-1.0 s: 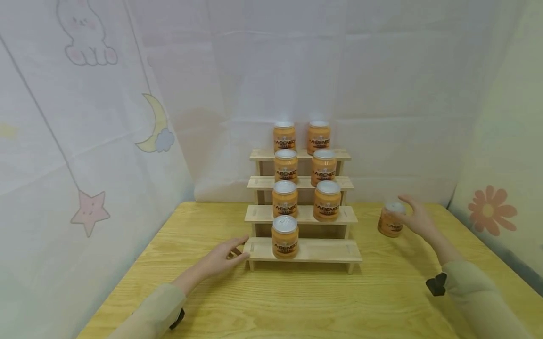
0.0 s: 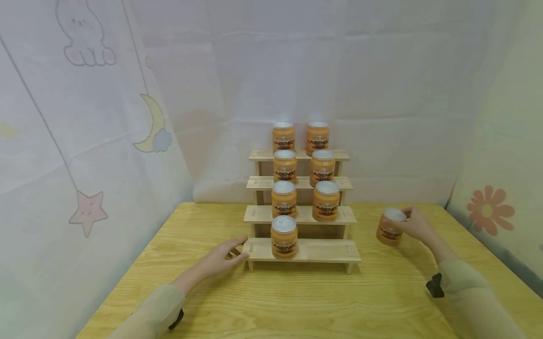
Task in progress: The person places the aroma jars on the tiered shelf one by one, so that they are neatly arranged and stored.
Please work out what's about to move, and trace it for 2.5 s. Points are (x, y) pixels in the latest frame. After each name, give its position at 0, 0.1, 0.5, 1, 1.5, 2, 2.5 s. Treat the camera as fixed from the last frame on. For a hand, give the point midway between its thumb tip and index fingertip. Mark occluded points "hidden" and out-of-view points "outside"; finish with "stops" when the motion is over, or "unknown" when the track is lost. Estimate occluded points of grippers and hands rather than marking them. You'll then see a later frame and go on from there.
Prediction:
orange aroma jar with silver lid: (390, 228) (390, 229) (384, 239) (383, 249) (370, 237) (342, 239) (331, 238)
right hand: (386, 217) (384, 218) (377, 230) (375, 235) (362, 224) (334, 227) (324, 229)

